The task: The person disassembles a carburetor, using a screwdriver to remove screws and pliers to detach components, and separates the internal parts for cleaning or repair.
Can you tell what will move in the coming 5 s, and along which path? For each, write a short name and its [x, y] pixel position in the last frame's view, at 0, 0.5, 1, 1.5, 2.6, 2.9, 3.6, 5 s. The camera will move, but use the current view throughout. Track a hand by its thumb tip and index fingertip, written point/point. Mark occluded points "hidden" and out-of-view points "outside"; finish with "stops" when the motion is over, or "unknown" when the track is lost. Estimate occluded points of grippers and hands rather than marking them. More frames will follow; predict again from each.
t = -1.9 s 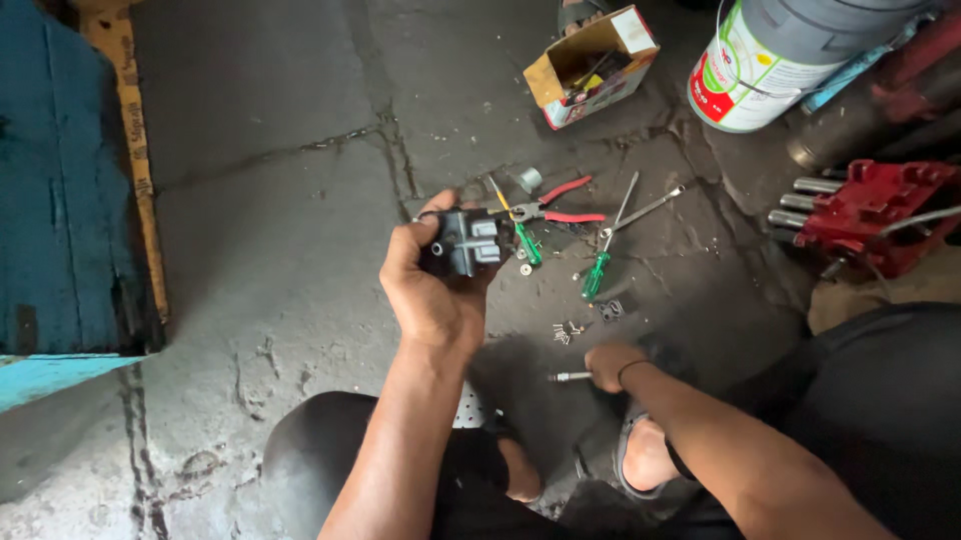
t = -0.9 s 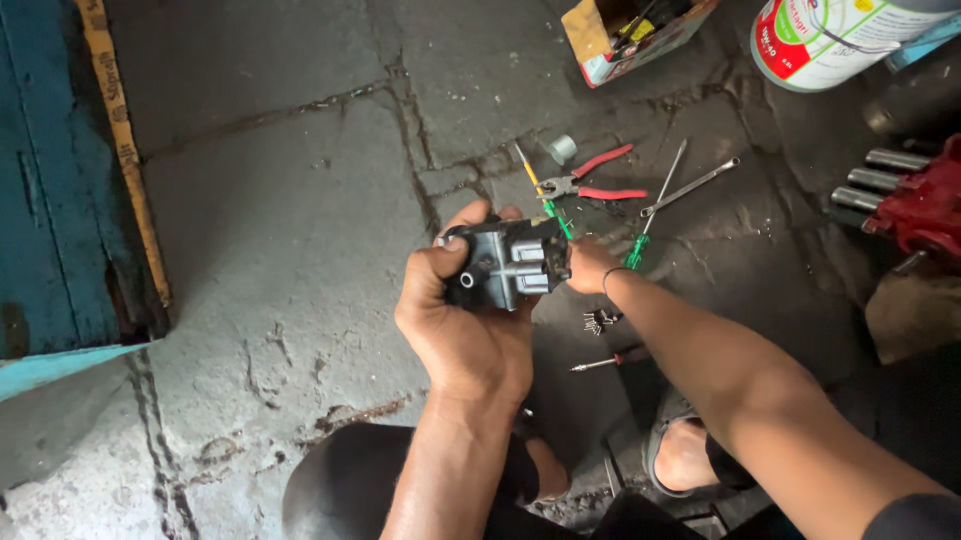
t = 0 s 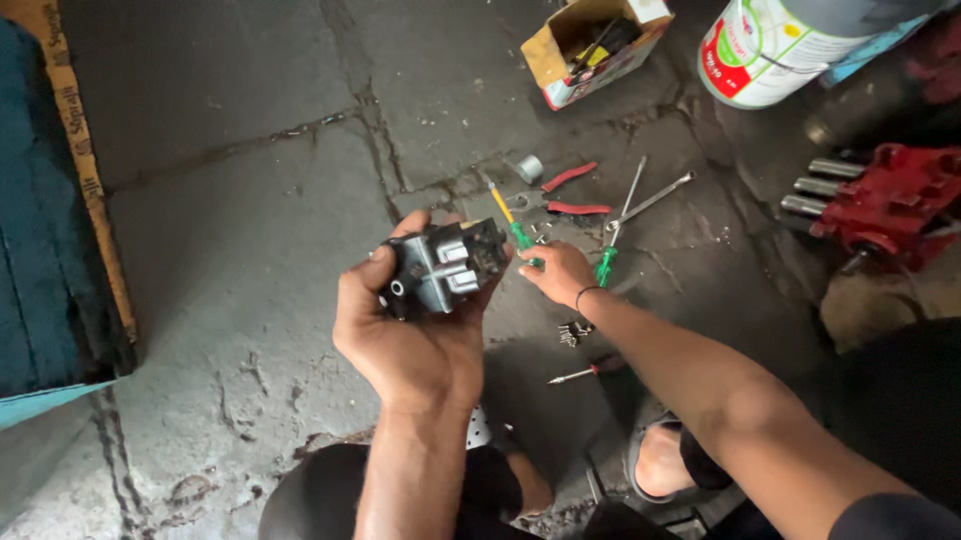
dark metal carburetor body: [443, 268] [424, 287] [476, 319] [572, 356] [491, 329] [506, 331] [470, 288] [519, 301]
green-handled screwdriver with yellow shaft: [512, 222] [546, 229] [702, 383] [665, 342] [550, 293] [561, 307] [703, 420] [734, 364]
left hand: [375, 260]/[417, 219] [353, 274]/[388, 245] [423, 296]/[464, 259] [530, 337]/[602, 266] [437, 321]/[490, 231] [505, 323]/[486, 242] [548, 350]/[516, 296] [571, 378]/[564, 311]
right hand: [522, 270]/[526, 256] [577, 203]/[578, 203] [609, 298]/[604, 315] [619, 307]/[586, 263] [643, 303]/[633, 259] [647, 304]/[623, 276] [659, 312]/[642, 278] [632, 301]/[625, 299]

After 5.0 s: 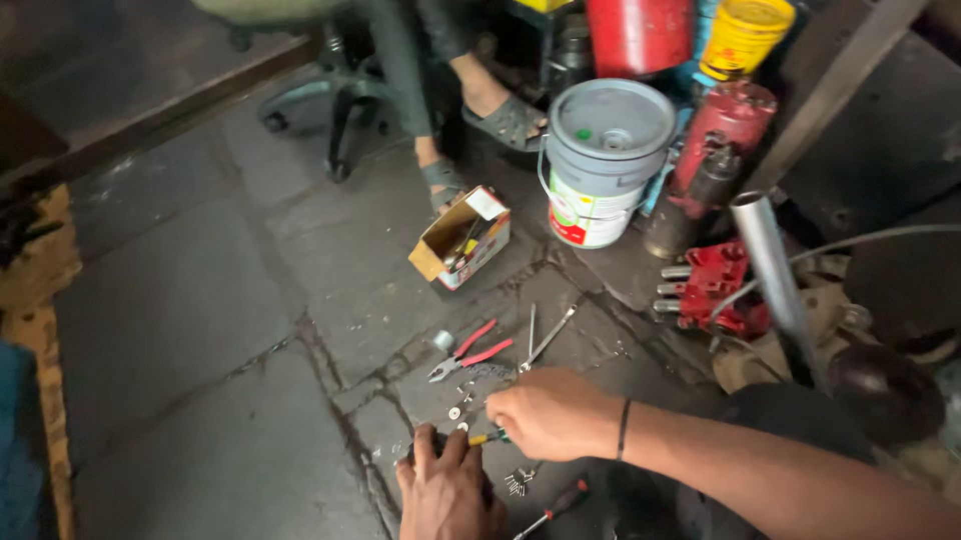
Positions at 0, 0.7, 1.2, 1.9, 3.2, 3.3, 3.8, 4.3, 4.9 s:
dark metal carburetor body: [435, 447] [439, 445] [443, 444] [447, 442] [446, 444] [446, 445] [452, 432] [420, 456] [346, 458]
green-handled screwdriver with yellow shaft: [490, 438] [488, 438] [491, 438] [493, 435] [496, 444] [493, 446] [497, 430] [536, 390] [575, 432]
left hand: [492, 505]/[475, 445] [484, 499]/[477, 438] [490, 499]/[483, 428] [492, 501]/[487, 428] [488, 501]/[488, 441] [489, 502]/[487, 437] [491, 486]/[492, 434] [432, 449]/[409, 404] [291, 448]/[336, 432]
right hand: [501, 420]/[502, 421] [503, 445]/[519, 438] [504, 450]/[517, 438] [505, 452]/[514, 440] [509, 458]/[496, 435] [500, 458]/[494, 433] [499, 447]/[504, 421] [551, 385]/[539, 382] [581, 423]/[582, 419]

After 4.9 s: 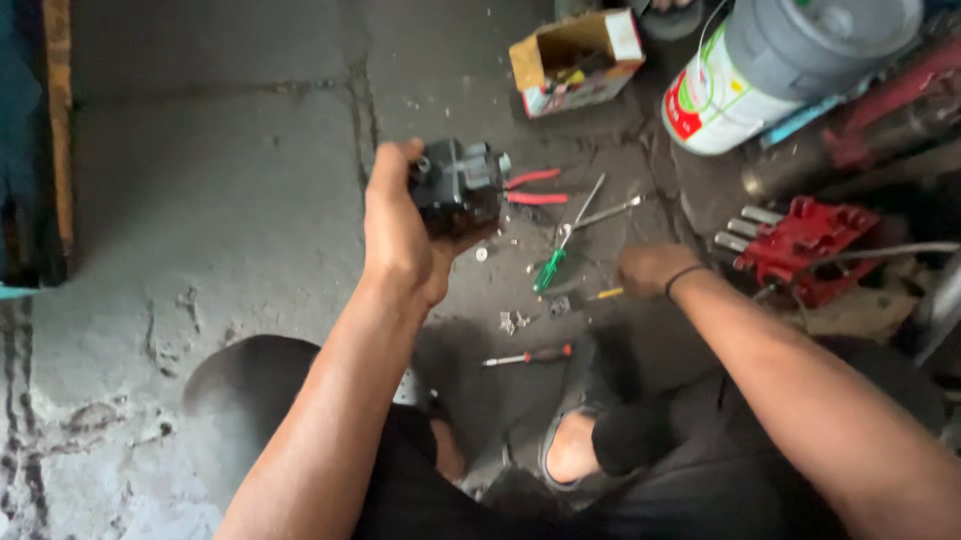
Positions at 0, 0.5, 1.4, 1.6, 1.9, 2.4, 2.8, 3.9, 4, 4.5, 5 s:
dark metal carburetor body: [455, 187] [457, 194] [436, 177] [396, 145] [408, 130] [424, 130] [417, 124] [416, 114] stops
green-handled screwdriver with yellow shaft: [617, 291] [611, 306] [585, 206] [596, 191] [583, 190] [567, 183] [571, 190] [595, 188] stops
left hand: [408, 147]/[451, 158] [413, 162]/[454, 163] [408, 128]/[413, 142] [359, 109]/[355, 106] [387, 89]/[394, 83] [381, 89]/[401, 85] [376, 84]/[398, 91] [391, 96]/[451, 91] [405, 98]/[421, 77] [413, 109]/[411, 49] [410, 111]/[421, 46]
right hand: [629, 286]/[628, 283] [616, 302]/[620, 297] [629, 242]/[606, 203] [635, 231]/[615, 197] [623, 231]/[610, 190] [603, 229]/[594, 182] [607, 238]/[599, 185] [639, 229]/[628, 176] [643, 225]/[628, 172] [649, 222]/[635, 178] [649, 228]/[637, 184]

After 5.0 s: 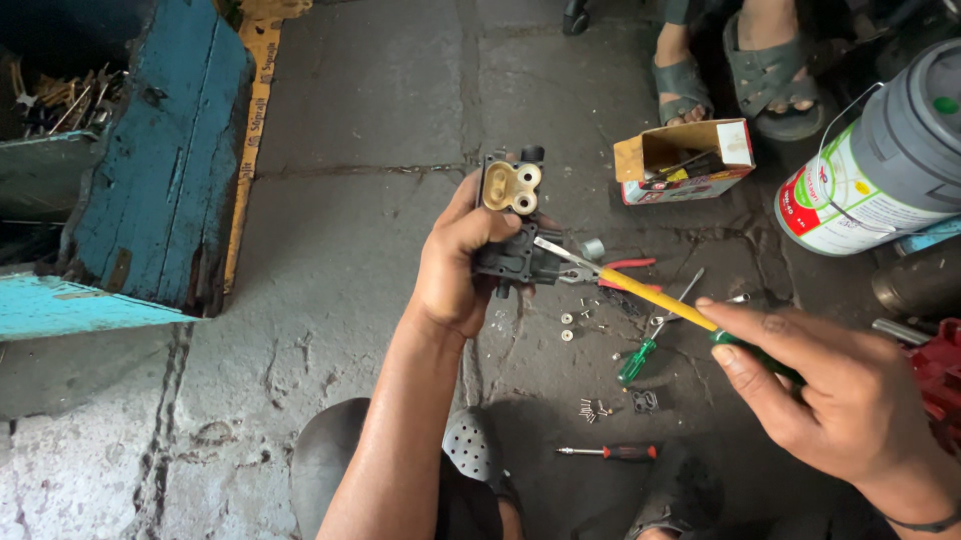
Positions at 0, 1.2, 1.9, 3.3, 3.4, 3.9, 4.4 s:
dark metal carburetor body: [512, 220] [518, 225] [497, 223] [508, 224] [512, 228] [526, 236] [507, 231]
green-handled screwdriver with yellow shaft: [676, 307] [678, 314] [644, 312] [643, 309] [640, 310] [624, 312] [628, 315]
left hand: [504, 219]/[519, 161] [509, 235]/[528, 155] [475, 188]/[503, 197] [478, 173]/[501, 191] [480, 178]/[505, 198] [487, 190]/[517, 207] [486, 190]/[502, 199]
right hand: [723, 351]/[712, 306] [731, 369]/[723, 324] [687, 360]/[673, 313] [679, 362]/[671, 308] [675, 363]/[667, 309] [665, 361]/[654, 317] [674, 369]/[661, 318]

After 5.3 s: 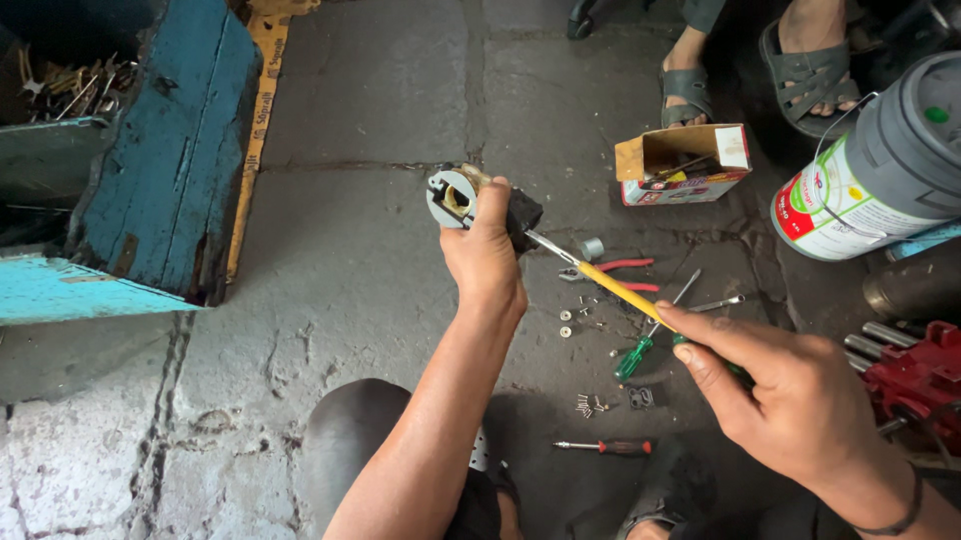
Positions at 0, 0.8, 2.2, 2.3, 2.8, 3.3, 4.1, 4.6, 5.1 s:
dark metal carburetor body: [483, 207] [503, 218] [521, 219] [521, 219] [517, 217] [525, 220] [511, 218] [513, 205] [520, 210]
green-handled screwdriver with yellow shaft: [643, 305] [659, 291] [682, 299] [683, 299] [684, 306] [691, 308] [658, 305] [684, 275] [672, 272]
left hand: [498, 182]/[485, 179] [471, 180]/[493, 185] [504, 188]/[538, 199] [505, 185]/[541, 196] [500, 184]/[545, 193] [511, 185]/[556, 195] [490, 182]/[540, 187] [492, 177]/[513, 180] [461, 164]/[511, 163]
right hand: [685, 354]/[670, 308] [696, 340]/[685, 294] [730, 339]/[714, 299] [733, 337]/[713, 297] [734, 345]/[717, 303] [741, 343]/[722, 304] [703, 343]/[686, 306] [719, 325]/[717, 276] [708, 334]/[713, 284]

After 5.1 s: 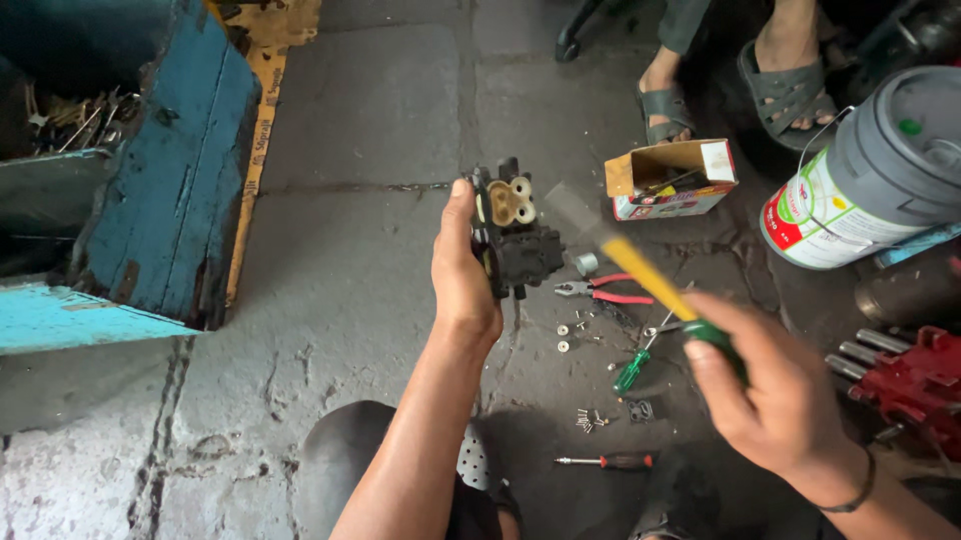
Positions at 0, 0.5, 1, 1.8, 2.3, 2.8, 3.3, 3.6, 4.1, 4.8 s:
dark metal carburetor body: [514, 231] [529, 241] [535, 252] [544, 241] [557, 241] [545, 250] [539, 251] [544, 245] [535, 224] [501, 205]
green-handled screwdriver with yellow shaft: [661, 288] [720, 276] [713, 320] [764, 219] [768, 235] [773, 280] [768, 291] [786, 245] [726, 330] [680, 395]
left hand: [456, 188]/[504, 186] [486, 198]/[531, 200] [473, 201]/[532, 204] [543, 227]/[541, 219] [532, 233]/[564, 222] [492, 223]/[547, 192] [479, 207]/[537, 192] [485, 213]/[532, 192] [514, 194]/[545, 197] [480, 185]/[506, 175]
right hand: [698, 348]/[700, 299] [768, 338]/[769, 277] [816, 365]/[788, 317] [854, 305]/[832, 259] [891, 287]/[857, 283] [920, 323]/[888, 312] [918, 320]/[887, 320] [943, 269]/[885, 288] [684, 318]/[684, 312] [642, 420]/[660, 420]

